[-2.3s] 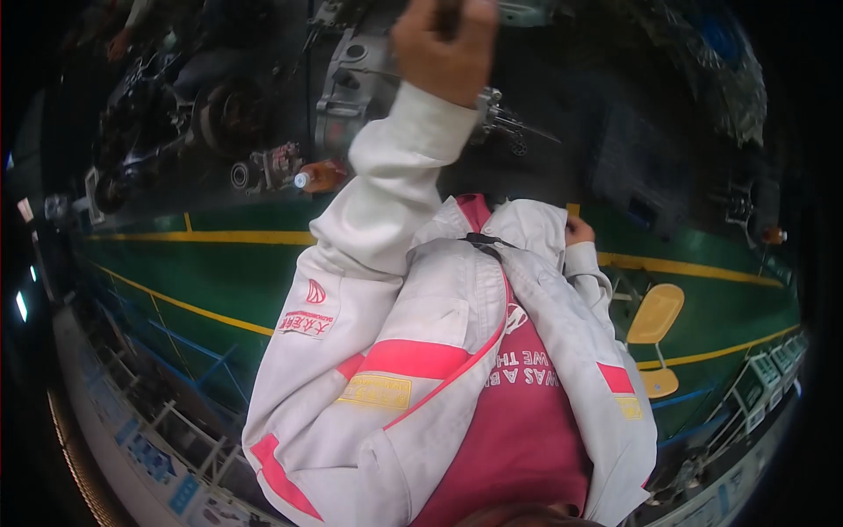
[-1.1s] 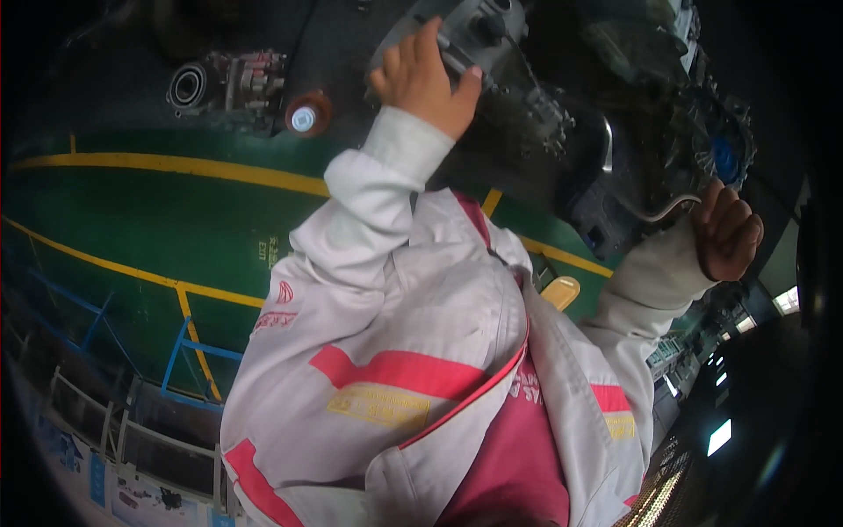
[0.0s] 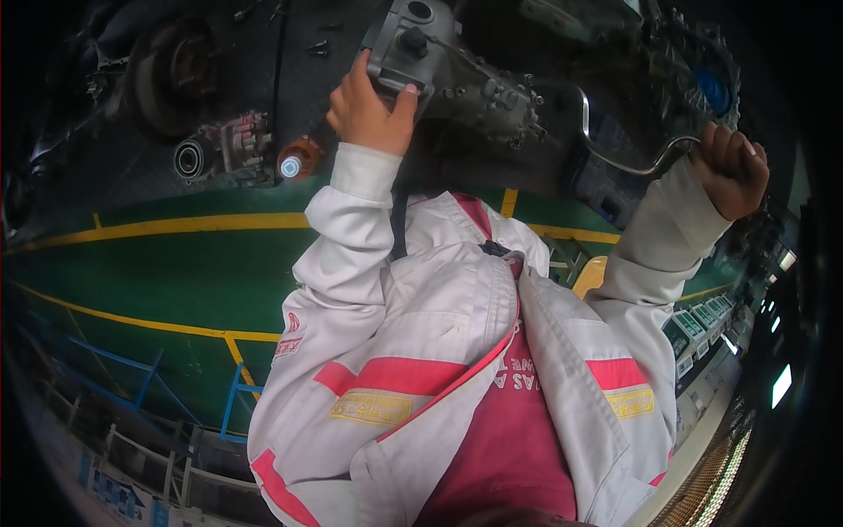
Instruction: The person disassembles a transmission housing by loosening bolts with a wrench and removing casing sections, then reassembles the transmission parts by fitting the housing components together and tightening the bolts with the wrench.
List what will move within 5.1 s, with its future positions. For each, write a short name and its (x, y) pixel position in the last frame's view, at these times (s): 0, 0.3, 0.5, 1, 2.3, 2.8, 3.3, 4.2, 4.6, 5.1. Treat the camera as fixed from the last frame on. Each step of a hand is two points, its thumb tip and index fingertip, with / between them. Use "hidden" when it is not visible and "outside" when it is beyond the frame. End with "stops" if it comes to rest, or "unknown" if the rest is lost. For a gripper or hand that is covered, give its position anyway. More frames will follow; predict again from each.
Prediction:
chrome crank-shaped speed wrench: (614, 162) (605, 156) (595, 147) (583, 142) (602, 36) (585, 141) (627, 27) (620, 65) (615, 135) (639, 108)
left hand: (411, 93)/(368, 56) (411, 92)/(368, 54) (408, 95)/(367, 56) (405, 93)/(364, 56) (364, 147)/(348, 137) (345, 140)/(326, 122) (411, 93)/(363, 58) (409, 95)/(363, 61) (405, 92)/(359, 57) (382, 90)/(340, 58)
right hand: (748, 151)/(742, 174) (737, 141)/(731, 168) (734, 112)/(721, 142) (715, 105)/(707, 130) (716, 78)/(710, 105) (687, 128)/(672, 146) (685, 62)/(662, 39) (664, 93)/(666, 118) (690, 87)/(673, 93) (704, 78)/(677, 79)

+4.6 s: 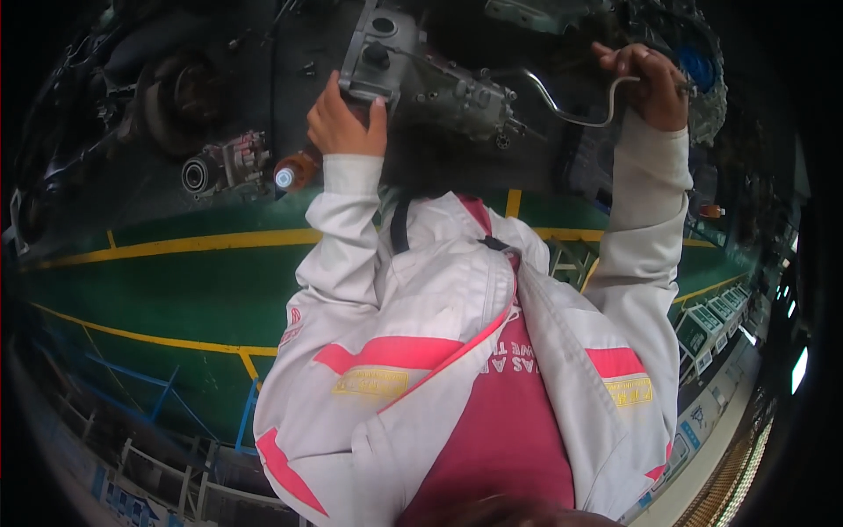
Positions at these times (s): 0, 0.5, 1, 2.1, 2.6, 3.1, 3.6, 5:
chrome crank-shaped speed wrench: (577, 120) (602, 90) (606, 48) (623, 176) (640, 110) (602, 201) (638, 102) (588, 54)
left hand: (380, 107)/(337, 80) (362, 107)/(322, 82) (360, 98)/(316, 74) (383, 114)/(331, 87) (381, 115)/(333, 84) (384, 116)/(335, 86) (390, 112)/(339, 84) (388, 119)/(338, 90)
right hand: (644, 56)/(628, 66) (665, 48)/(638, 56) (610, 24)/(575, 41) (705, 135)/(672, 153) (715, 123)/(691, 129) (729, 211)/(701, 212) (733, 144)/(715, 146) (728, 125)/(693, 143)

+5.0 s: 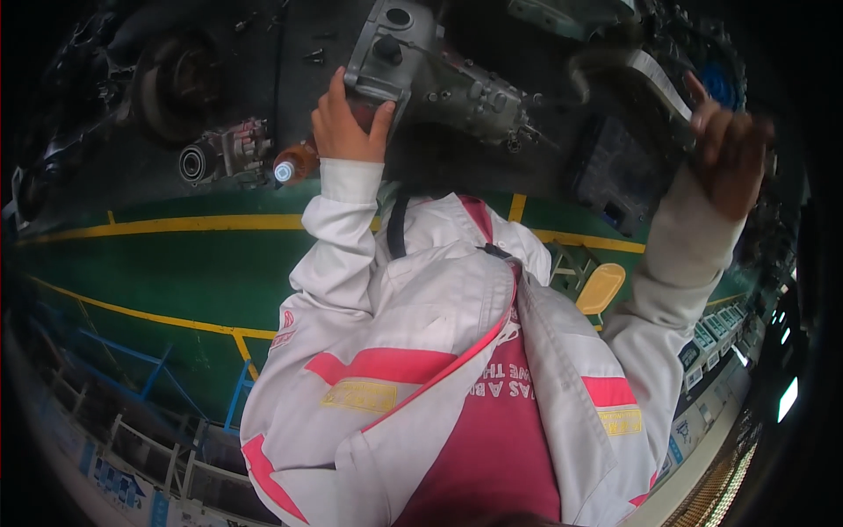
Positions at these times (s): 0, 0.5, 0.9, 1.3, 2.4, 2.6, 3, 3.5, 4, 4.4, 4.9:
chrome crank-shaped speed wrench: (622, 59) (618, 119) (611, 191) (608, 116) (625, 88) (631, 85) (645, 158) (622, 64) outside outside outside
right hand: (764, 168)/(722, 175) (748, 141)/(722, 158) (748, 148)/(723, 169) (741, 138)/(725, 155) (743, 142)/(732, 166) (742, 140)/(733, 164) (731, 131)/(728, 169) unknown

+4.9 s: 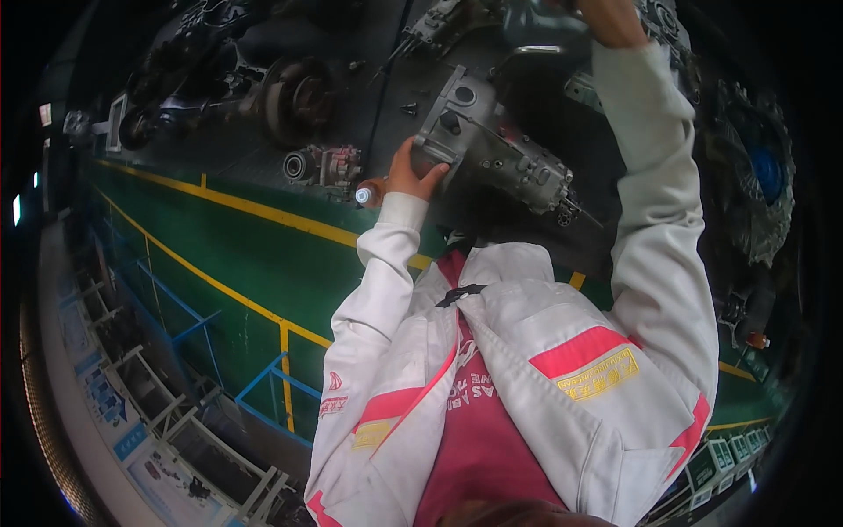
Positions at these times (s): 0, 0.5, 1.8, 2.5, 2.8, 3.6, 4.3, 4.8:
chrome crank-shaped speed wrench: (543, 50) (518, 65) (456, 76) (520, 12) (549, 100) (424, 328) (403, 319) (400, 319)
left hand: (444, 171)/(412, 137) (448, 199)/(413, 176) (451, 206)/(418, 185) (456, 197)/(422, 176) (422, 199)/(416, 188) (445, 223)/(450, 222) (441, 244)/(443, 229) (443, 236)/(449, 229)
right hand: outside outside/(483, 6) outside/(437, 16) (610, 8)/(577, 10) (632, 32)/(604, 44) (477, 369)/(491, 343) (457, 317)/(450, 310) (442, 304)/(439, 306)

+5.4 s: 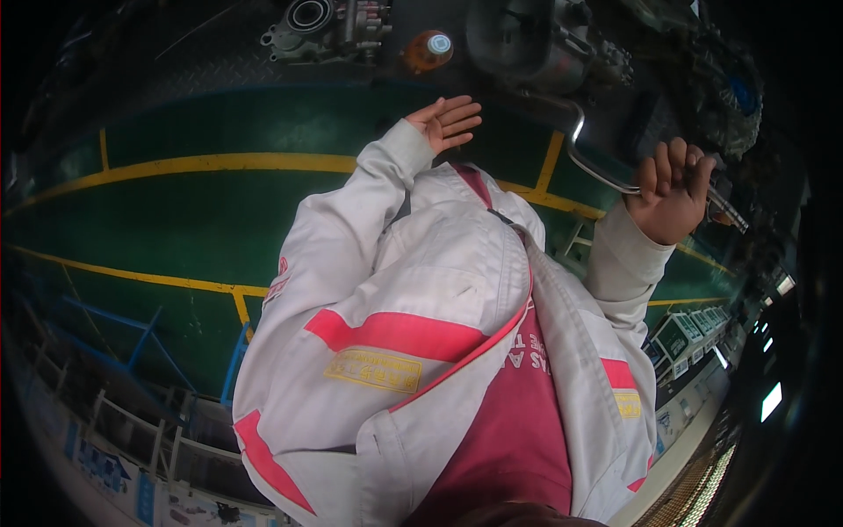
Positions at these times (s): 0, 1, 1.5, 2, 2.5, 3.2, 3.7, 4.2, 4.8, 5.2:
chrome crank-shaped speed wrench: (591, 171) (576, 154) (638, 85) (625, 107) (595, 141) (607, 134) (558, 201) (644, 93) (618, 98) (632, 202)
left hand: (435, 99)/(464, 101) (362, 159)/(360, 157) (351, 166)/(348, 162) (361, 162)/(354, 157) (358, 172)/(349, 168) (361, 167)/(367, 169) (361, 169)/(357, 163) (346, 156)/(340, 155) (340, 155)/(334, 153) (452, 111)/(441, 100)
right hand: (713, 162)/(691, 165) (674, 293)/(655, 254) (730, 218)/(689, 199) (724, 189)/(685, 176) (697, 188)/(671, 192) (665, 209)/(645, 213) (645, 183)/(639, 194) (686, 173)/(670, 185) (688, 158)/(668, 168) (712, 226)/(696, 233)

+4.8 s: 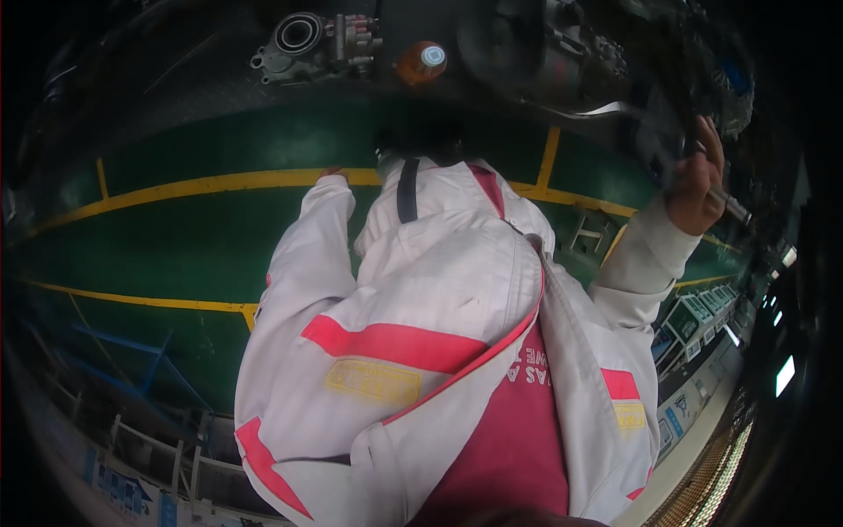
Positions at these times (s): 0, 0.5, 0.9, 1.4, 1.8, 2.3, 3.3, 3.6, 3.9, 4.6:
chrome crank-shaped speed wrench: (626, 108) (639, 203) (628, 177) (572, 141) hidden hidden hidden hidden hidden hidden
gray aluminum transmission housing with shaft: (543, 51) (543, 51) (543, 51) (538, 34) (536, 41) (608, 70) (656, 59) (656, 71) (668, 73) (713, 68)
left hand: (344, 172)/(338, 170) (456, 124)/(445, 114) (472, 104)/(457, 72) (487, 73)/(430, 43) (505, 40)/(462, 26) (587, 33)/(552, 16) (539, 15)/outside (525, 3)/outside (553, 10)/outside (654, 63)/(669, 45)
right hand: (696, 167)/(676, 176) (717, 222)/(702, 230) (673, 126)/(662, 133) (596, 72)/(588, 83) (581, 124)/(579, 135) (636, 177)/(634, 191) (709, 203)/(692, 208) (715, 190)/(698, 195) (724, 151)/(705, 161) (735, 79)/(721, 88)

